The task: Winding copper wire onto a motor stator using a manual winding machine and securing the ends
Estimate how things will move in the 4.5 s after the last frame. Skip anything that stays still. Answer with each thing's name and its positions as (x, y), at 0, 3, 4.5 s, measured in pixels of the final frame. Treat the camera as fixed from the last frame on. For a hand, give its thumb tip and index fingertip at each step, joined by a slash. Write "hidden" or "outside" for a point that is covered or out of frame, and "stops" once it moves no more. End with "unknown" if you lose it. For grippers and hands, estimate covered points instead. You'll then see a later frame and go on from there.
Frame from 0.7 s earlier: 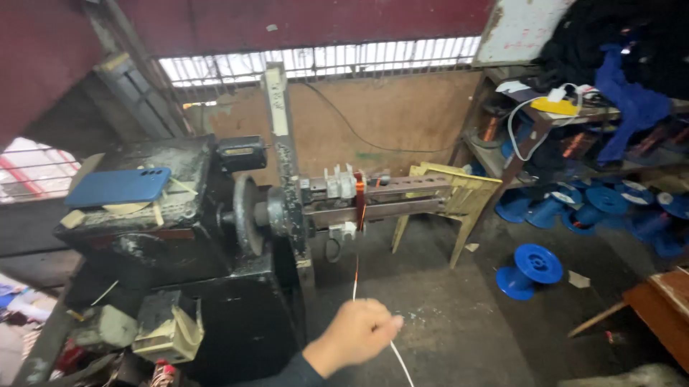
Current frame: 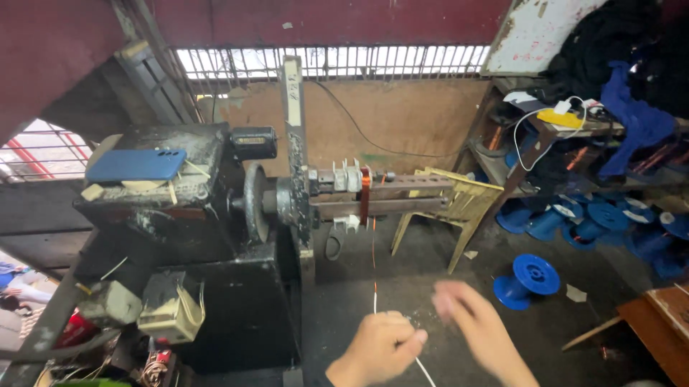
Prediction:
white wire insulation sleeve: (401, 342) outside hidden
thin copper wire strand: (374, 263) (364, 246) (375, 268)
left hand: (423, 334)/(398, 350) (365, 266)/(360, 291) (381, 374)/outside
right hand: (446, 300)/(435, 292) outside (387, 362)/(381, 368)

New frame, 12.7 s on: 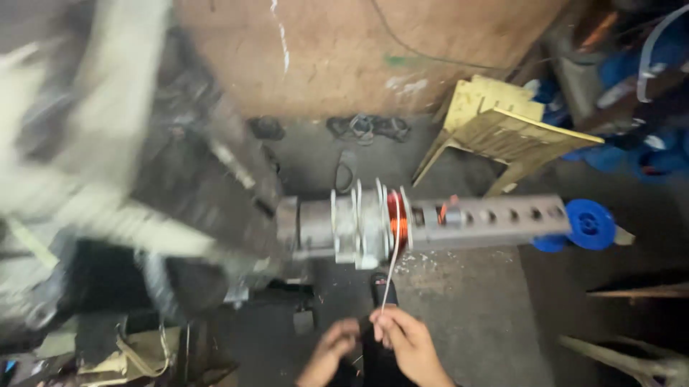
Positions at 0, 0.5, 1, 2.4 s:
white wire insulation sleeve: (391, 269) (397, 258) (383, 247) (388, 229)
thin copper wire strand: (399, 226) (410, 216) (397, 231) (397, 223)
left hand: (355, 342)/(361, 329) (382, 318)/(396, 298) (391, 287)/(393, 271) (392, 263)/(405, 247)

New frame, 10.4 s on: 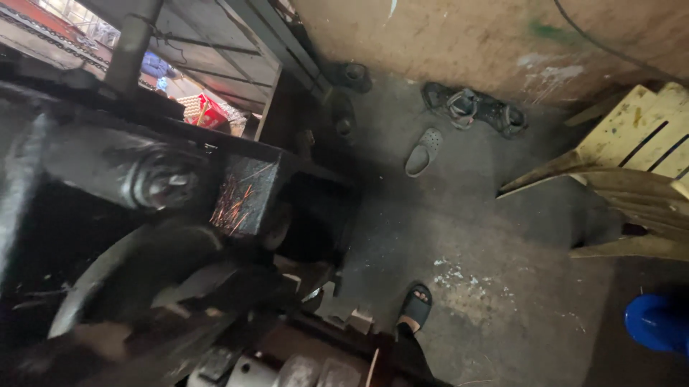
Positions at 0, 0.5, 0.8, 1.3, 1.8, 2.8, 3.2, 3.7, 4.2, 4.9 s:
white wire insulation sleeve: hidden outside (385, 377) outside outside outside outside outside outside outside
metal winding arm with grooved coil former: (307, 368) (307, 368) (307, 368) (307, 368) (307, 368) outside outside (345, 372) (342, 379) (345, 379)
thin copper wire strand: hidden (395, 339) (424, 327) (426, 326) (398, 371) outside outside outside outside outside

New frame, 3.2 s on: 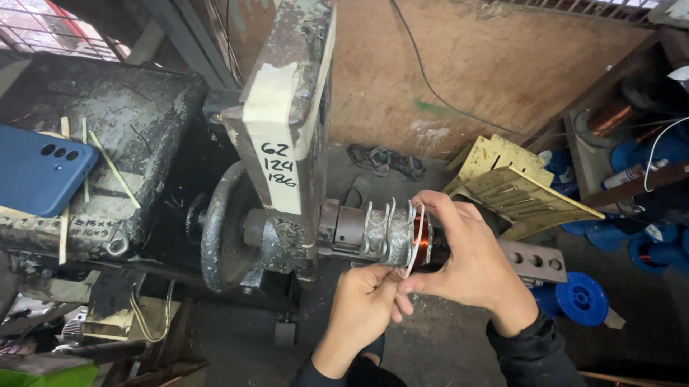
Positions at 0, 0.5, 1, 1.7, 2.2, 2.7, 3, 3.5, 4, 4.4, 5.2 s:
white wire insulation sleeve: (418, 241) (420, 247) (423, 252) (417, 252) (407, 248) (415, 233) (416, 232) (416, 230) (413, 230) (413, 220) (414, 214)
left hand: (401, 274)/(411, 297) (408, 271)/(419, 293) (408, 272)/(418, 292) (401, 283)/(414, 300) (409, 273)/(413, 297) (411, 273)/(418, 289) (402, 275)/(397, 281) (402, 276)/(367, 295) (399, 279)/(419, 211) (396, 274)/(408, 201) (400, 277)/(410, 213)
right hand: (399, 288)/(413, 203) (421, 284)/(414, 202) (402, 288)/(413, 204) (397, 289)/(414, 205) (387, 291)/(415, 208) (403, 252)/(415, 213) (402, 252)/(417, 211) (405, 251)/(416, 214) (403, 249)/(417, 219) stops

